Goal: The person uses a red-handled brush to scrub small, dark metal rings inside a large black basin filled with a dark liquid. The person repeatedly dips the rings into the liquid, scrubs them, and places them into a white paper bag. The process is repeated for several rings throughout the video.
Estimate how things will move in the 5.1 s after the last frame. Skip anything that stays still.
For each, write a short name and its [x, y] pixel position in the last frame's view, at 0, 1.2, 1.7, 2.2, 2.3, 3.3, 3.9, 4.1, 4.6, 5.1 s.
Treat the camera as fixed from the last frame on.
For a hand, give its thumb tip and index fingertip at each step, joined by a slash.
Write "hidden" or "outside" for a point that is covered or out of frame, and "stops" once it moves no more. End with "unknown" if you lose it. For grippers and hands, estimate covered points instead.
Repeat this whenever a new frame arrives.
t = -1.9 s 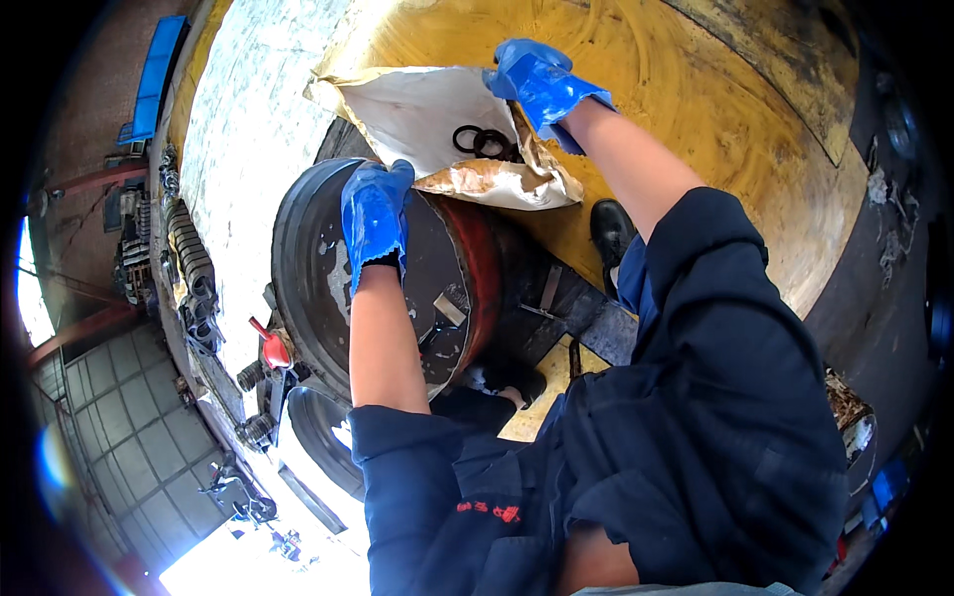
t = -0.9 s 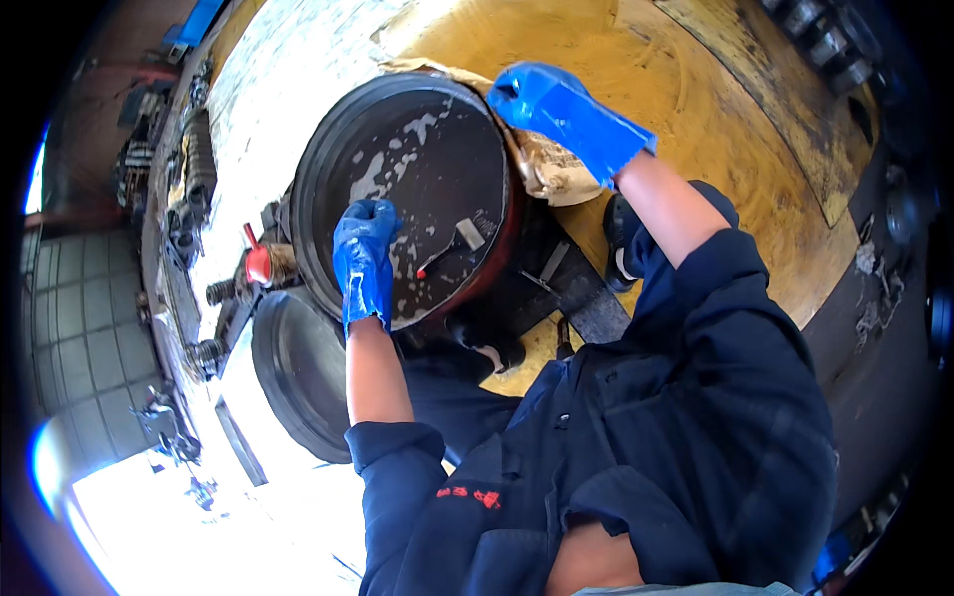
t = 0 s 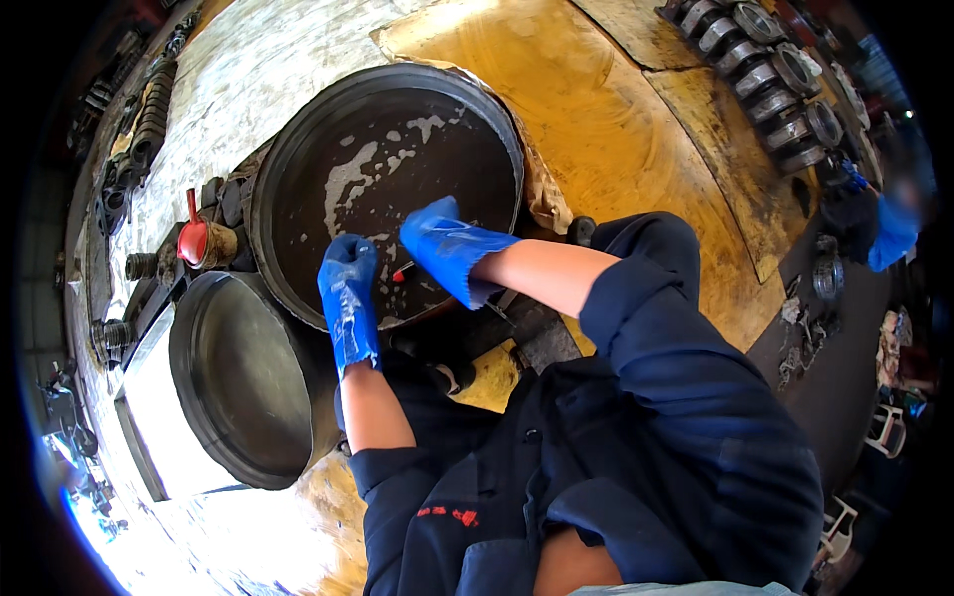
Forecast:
stained white paper bag: [543, 191] [543, 191] [522, 147] [560, 157] [569, 162] [563, 128] [569, 117] [585, 113] [566, 130] [584, 128]
left hand: [371, 240]/[370, 239] [379, 252]/[372, 247] [388, 255]/[378, 249] [570, 124]/[537, 108] [569, 126]/[544, 110] [519, 125]/[502, 133] [504, 111]/[489, 123] [519, 111]/[505, 126] [509, 131]/[500, 138] [521, 117]/[500, 124]
right hand: [434, 239]/[428, 232] [546, 155]/[547, 152] [527, 125]/[534, 119] [579, 127]/[576, 133] [571, 126]/[567, 130] [611, 126]/[608, 129] [608, 117]/[612, 121] [629, 109]/[630, 114] [611, 148]/[612, 148] [599, 114]/[604, 122]

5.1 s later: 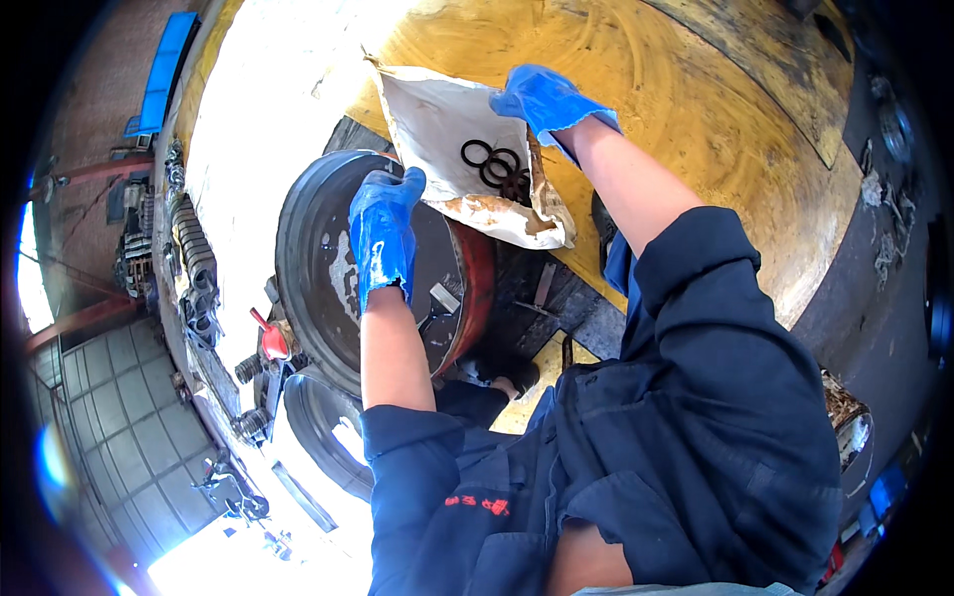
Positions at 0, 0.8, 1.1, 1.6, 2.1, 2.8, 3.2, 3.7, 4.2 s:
stained white paper bag: [470, 156] [435, 223] stops
red-handled brush: [437, 308] [437, 308] [441, 304] [432, 269] [438, 283] [436, 271] [428, 276] [418, 261] [395, 282]
small dark metal ring: hidden hidden hidden hidden hidden hidden [407, 304] [386, 308] [401, 310]
left hand: [412, 180]/[403, 193] [367, 347]/[373, 346] [368, 336]/[373, 334] [420, 315]/[385, 304] [386, 299]/[370, 301] [431, 285]/[416, 273] [414, 311]/[408, 302] [384, 313]/[382, 304] [411, 310]/[409, 302]
right hand: [500, 103]/[518, 101] [427, 309]/[425, 298] [432, 304]/[433, 296] [439, 283]/[443, 265] [445, 287]/[448, 277] [456, 277]/[455, 265] [456, 281]/[451, 268] [430, 281]/[436, 266] [391, 285]/[407, 283]

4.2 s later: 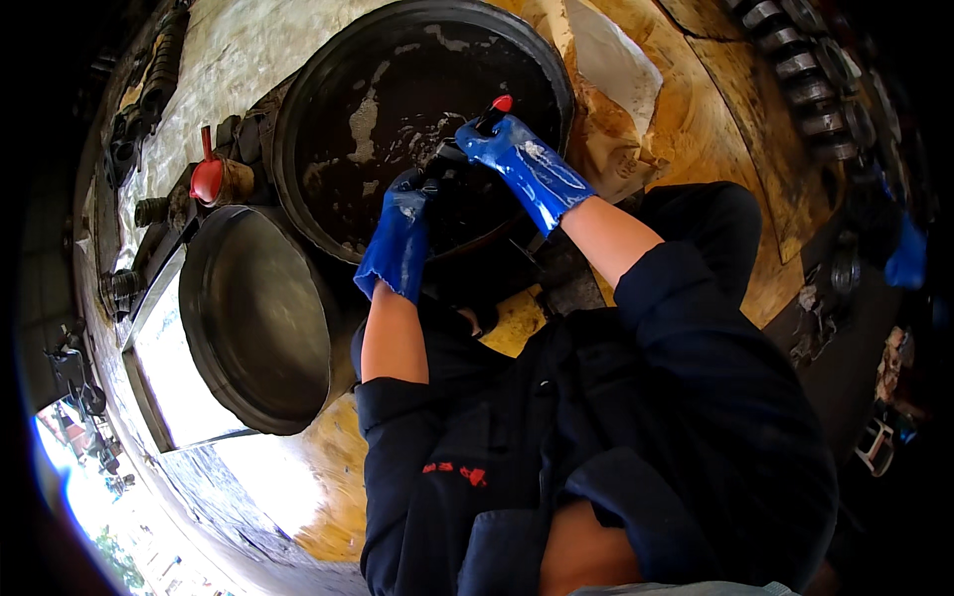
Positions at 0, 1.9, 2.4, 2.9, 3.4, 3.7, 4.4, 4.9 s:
red-handled brush: [474, 131] [480, 151] [471, 118] [481, 138] [467, 191] [481, 142] [466, 125] [488, 138]
small dark metal ring: [432, 173] [428, 178] [435, 157] [444, 152] [427, 177] [429, 166] [430, 158] [411, 142]
left hand: [446, 177]/[444, 170] [410, 164]/[420, 158] [425, 160]/[430, 155] [420, 148]/[430, 146] [426, 165]/[437, 170] [430, 165]/[434, 159] [429, 156]/[434, 156] [409, 146]/[409, 140]
right hand: [465, 133]/[474, 143] [472, 153]/[480, 159] [467, 112]/[466, 124] [466, 149]/[480, 153] [478, 176]/[467, 167] [479, 145]/[481, 144] [456, 126]/[460, 131] [472, 133]/[477, 147]

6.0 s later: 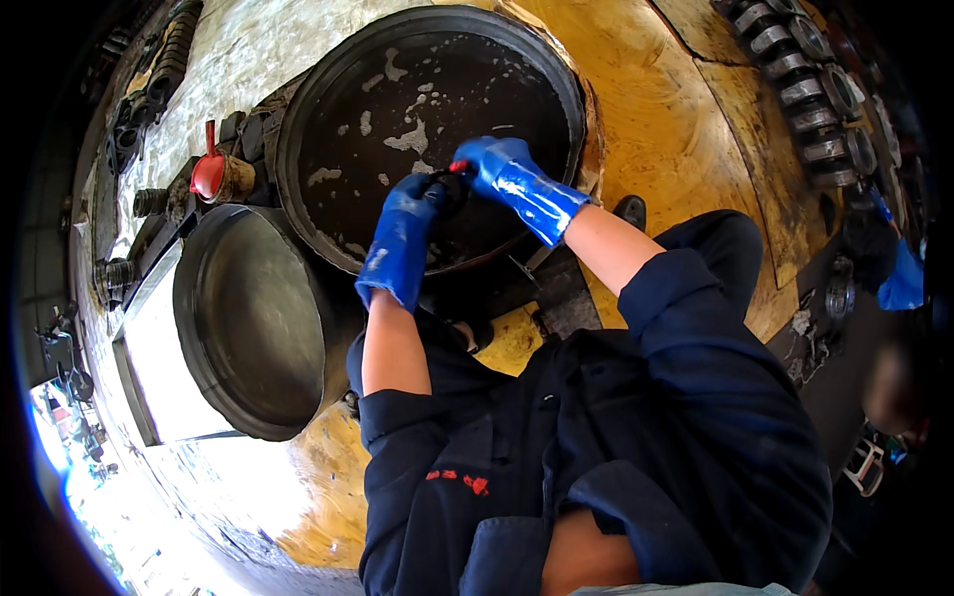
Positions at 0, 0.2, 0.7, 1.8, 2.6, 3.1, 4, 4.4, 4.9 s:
stained white paper bag: [592, 127] [592, 127] [592, 127] [592, 127] [592, 127] [592, 127] [642, 152] [656, 148] [682, 147]
red-handled brush: [459, 170] [481, 146] [469, 145] [451, 186] [495, 204] [472, 211] stops
small dark metal ring: [447, 189] [438, 183] [430, 179] [426, 170] [441, 132] [419, 159] [615, 80] [610, 118] [616, 88]
left hand: [449, 190]/[442, 181] [434, 183]/[436, 174] [437, 177]/[437, 172] [432, 166]/[438, 167] [433, 161]/[438, 139] [420, 166]/[420, 155] [615, 79]/[608, 77] [611, 113]/[589, 114] [612, 81]/[612, 88]
right hand: [467, 174]/[467, 163] [472, 153]/[478, 148] [467, 148]/[469, 145] [452, 175]/[456, 170] [507, 218]/[501, 199] [593, 93]/[601, 96] [601, 113]/[601, 120] [621, 118]/[619, 119] [623, 115]/[618, 125]

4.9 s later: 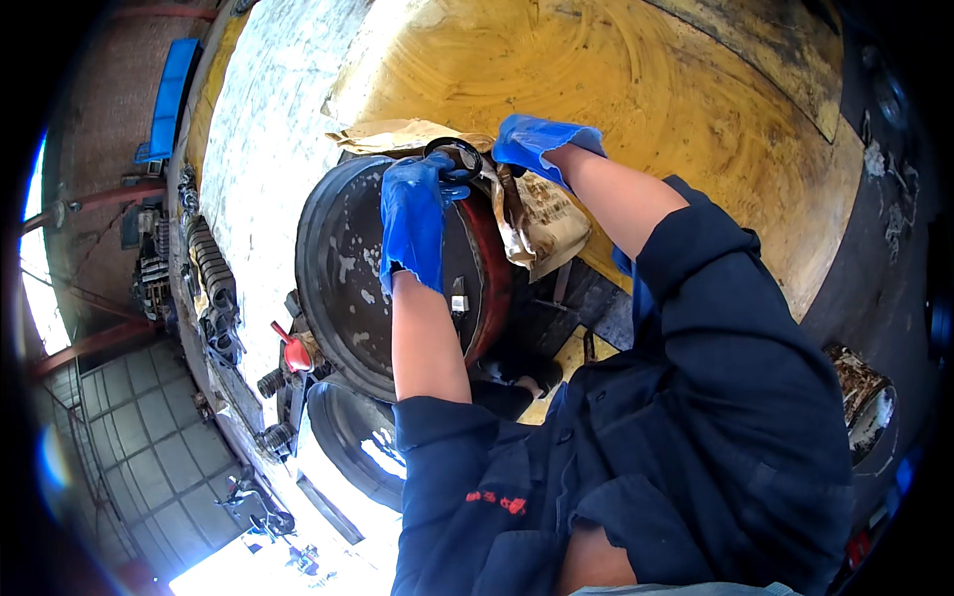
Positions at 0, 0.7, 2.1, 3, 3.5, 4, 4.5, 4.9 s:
stained white paper bag: [514, 197] [519, 196] [475, 172] [466, 176] [478, 162] [478, 155] [482, 171] [485, 174]
small dark metal ring: [452, 159] [473, 172] hidden hidden hidden hidden hidden hidden
left hand: [438, 163]/[451, 159] [455, 182]/[452, 176] [428, 207]/[431, 208] [436, 218]/[432, 220] [425, 223]/[422, 222] [439, 226]/[439, 226] [451, 200]/[451, 202] [448, 193]/[440, 194]
right hand: [495, 154]/[505, 161] [503, 159]/[509, 158] [533, 144]/[538, 140] [513, 129]/[516, 141] [531, 116]/[540, 117] [539, 100]/[536, 100] [475, 94]/[486, 93] [476, 112]/[485, 107]

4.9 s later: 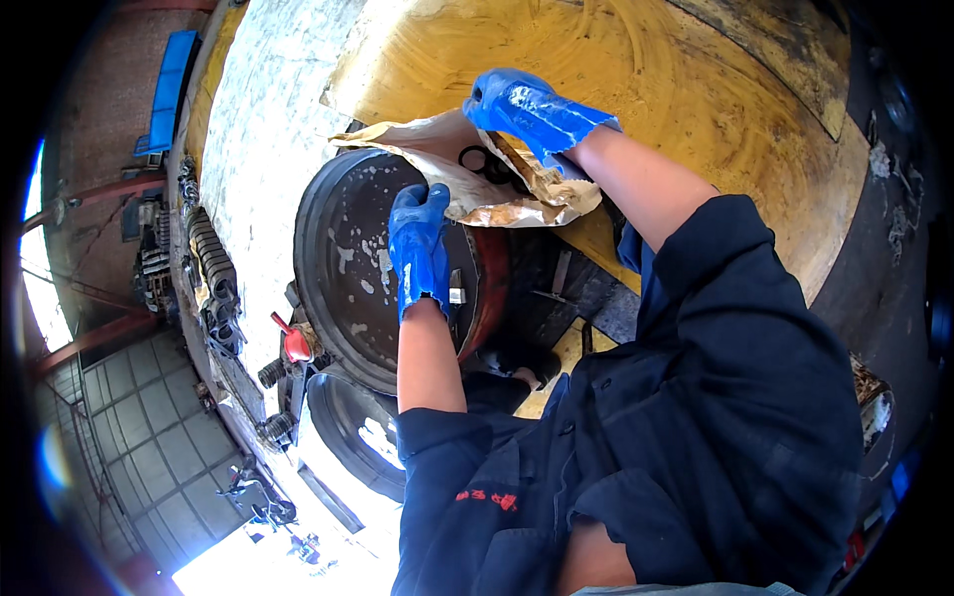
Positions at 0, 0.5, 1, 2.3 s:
red-handled brush: [456, 295] [456, 295] [456, 295] [447, 275]
left hand: [442, 188]/[435, 189] [431, 212]/[428, 211] [388, 323]/[390, 319] [412, 304]/[404, 295]
right hand: [469, 107]/[479, 102] [468, 106]/[482, 102] [443, 270]/[439, 262] [460, 282]/[458, 271]

